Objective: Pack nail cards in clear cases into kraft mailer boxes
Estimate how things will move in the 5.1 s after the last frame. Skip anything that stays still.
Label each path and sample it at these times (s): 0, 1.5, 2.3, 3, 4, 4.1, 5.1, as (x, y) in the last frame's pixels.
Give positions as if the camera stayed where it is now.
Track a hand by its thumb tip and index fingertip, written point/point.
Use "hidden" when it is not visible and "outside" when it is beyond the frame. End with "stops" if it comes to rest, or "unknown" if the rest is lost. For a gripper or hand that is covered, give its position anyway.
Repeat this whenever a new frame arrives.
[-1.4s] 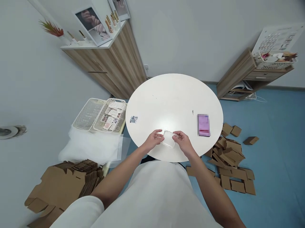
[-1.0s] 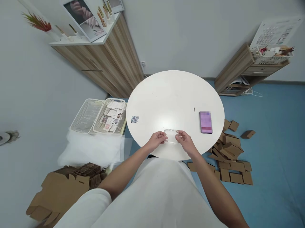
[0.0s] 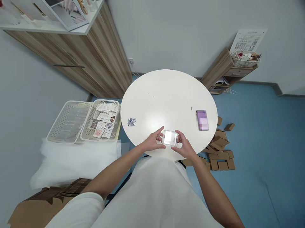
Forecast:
clear plastic hinged case: (170, 137) (171, 137) (169, 136) (171, 132) (172, 129) stops
left hand: (166, 148)/(164, 127) (166, 152)/(165, 134) (168, 145)/(164, 137) (169, 143)/(165, 135) (169, 142)/(163, 136) (168, 143)/(163, 137) (134, 146)/(132, 141)
right hand: (173, 148)/(176, 131) (177, 135)/(174, 133) (176, 144)/(176, 137) (176, 141)/(177, 135) (177, 139)/(177, 133) (177, 139)/(178, 133) (155, 144)/(160, 134)

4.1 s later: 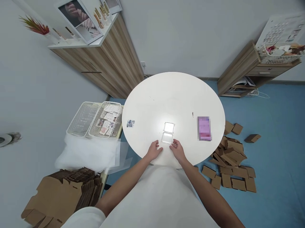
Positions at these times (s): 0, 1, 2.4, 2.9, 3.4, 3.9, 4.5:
card of dark blue press-on nails: (131, 124) (131, 124) (131, 125) (129, 140) (150, 150) (167, 140) (167, 138)
left hand: (162, 148)/(158, 141) (128, 147)/(128, 142) (127, 129)/(129, 121) (126, 144)/(128, 134) (144, 154)/(149, 143) (162, 145)/(165, 135) (162, 143)/(166, 133)
right hand: (171, 146)/(174, 140) (146, 148)/(153, 138) (134, 129)/(134, 122) (132, 145)/(134, 133) (152, 157)/(156, 145) (170, 146)/(171, 136) (170, 144)/(171, 134)

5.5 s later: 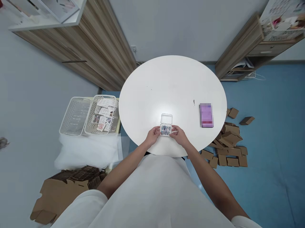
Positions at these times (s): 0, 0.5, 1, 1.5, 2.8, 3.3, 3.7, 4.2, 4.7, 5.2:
clear plastic hinged case: (166, 126) (155, 132) (148, 136) (147, 138) (159, 135) (144, 130) (129, 120) (128, 113) stops
card of dark blue press-on nails: (165, 130) (154, 135) (146, 139) (147, 138) (159, 135) (144, 130) (129, 121) (128, 114) stops
left hand: (160, 133)/(160, 128) (146, 137)/(149, 131) (138, 140)/(143, 133) (138, 139)/(144, 134) (154, 141)/(152, 134) (140, 138)/(140, 130) (127, 128)/(127, 122) (126, 120)/(125, 115) (126, 119)/(124, 114) (126, 126)/(123, 120)
right hand: (170, 135)/(171, 127) (162, 130)/(162, 125) (155, 134)/(155, 130) (154, 136)/(153, 132) (164, 141)/(167, 134) (149, 133)/(152, 128) (133, 125)/(137, 120) (129, 118)/(133, 113) (129, 118)/(133, 113) (134, 126)/(139, 120)

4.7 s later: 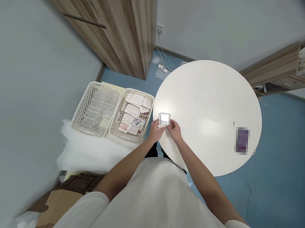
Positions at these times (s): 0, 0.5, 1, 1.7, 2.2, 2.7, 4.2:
white foam wrapping sheet: (95, 153) (95, 153) (95, 153) (95, 153) (95, 153) (95, 153) (98, 164)
left hand: (164, 127)/(159, 119) (163, 136)/(158, 126) (167, 164)/(164, 154) (142, 211)/(136, 194) (119, 208)/(117, 196) (109, 195)/(109, 187) (121, 187)/(104, 176)
right hand: (168, 126)/(170, 120) (173, 137)/(175, 130) (186, 168)/(182, 158) (157, 184)/(152, 175) (142, 186)/(134, 179) (129, 167)/(121, 166) (115, 173)/(111, 165)

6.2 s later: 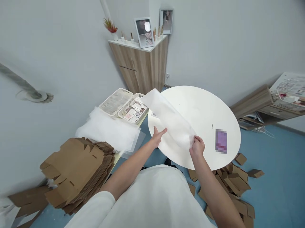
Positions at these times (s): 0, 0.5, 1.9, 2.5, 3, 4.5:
clear plastic hinged case: (154, 114) (154, 114) (154, 114) (157, 113) (165, 120) (183, 145)
card of dark blue press-on nails: (156, 113) (156, 113) (156, 113) (157, 113) (165, 120) (183, 145)
white foam wrapping sheet: (173, 124) (181, 132) stops
right hand: (194, 138)/(195, 138) (203, 145)/(204, 145) (187, 140)/(189, 133) (158, 119)/(159, 115) (168, 128)/(167, 120) (188, 154)/(190, 147)

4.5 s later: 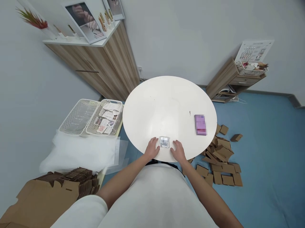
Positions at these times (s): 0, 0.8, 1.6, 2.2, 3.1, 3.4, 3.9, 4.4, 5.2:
clear plastic hinged case: (164, 142) (164, 143) (161, 147) (162, 139) (164, 138) (163, 139) (162, 150) (160, 142) (161, 141)
card of dark blue press-on nails: (164, 142) (164, 143) (161, 147) hidden hidden hidden hidden hidden hidden
white foam wrapping sheet: (165, 127) (168, 124) (166, 130) (164, 126) (164, 127) (165, 128) (164, 134) (164, 133) (162, 135)
left hand: (159, 147)/(159, 139) (159, 152)/(163, 142) (157, 151)/(161, 146) (157, 136)/(158, 137) (160, 145)/(163, 137) (159, 145)/(162, 139) (159, 154)/(159, 150) (154, 141)/(154, 141) (150, 138)/(148, 137)
right hand: (172, 149)/(173, 141) (166, 144)/(169, 143) (165, 153)/(163, 144) (169, 139)/(167, 138) (167, 141)/(166, 138) (165, 148)/(165, 140) (164, 153)/(164, 151) (165, 142)/(166, 141) (172, 143)/(171, 137)

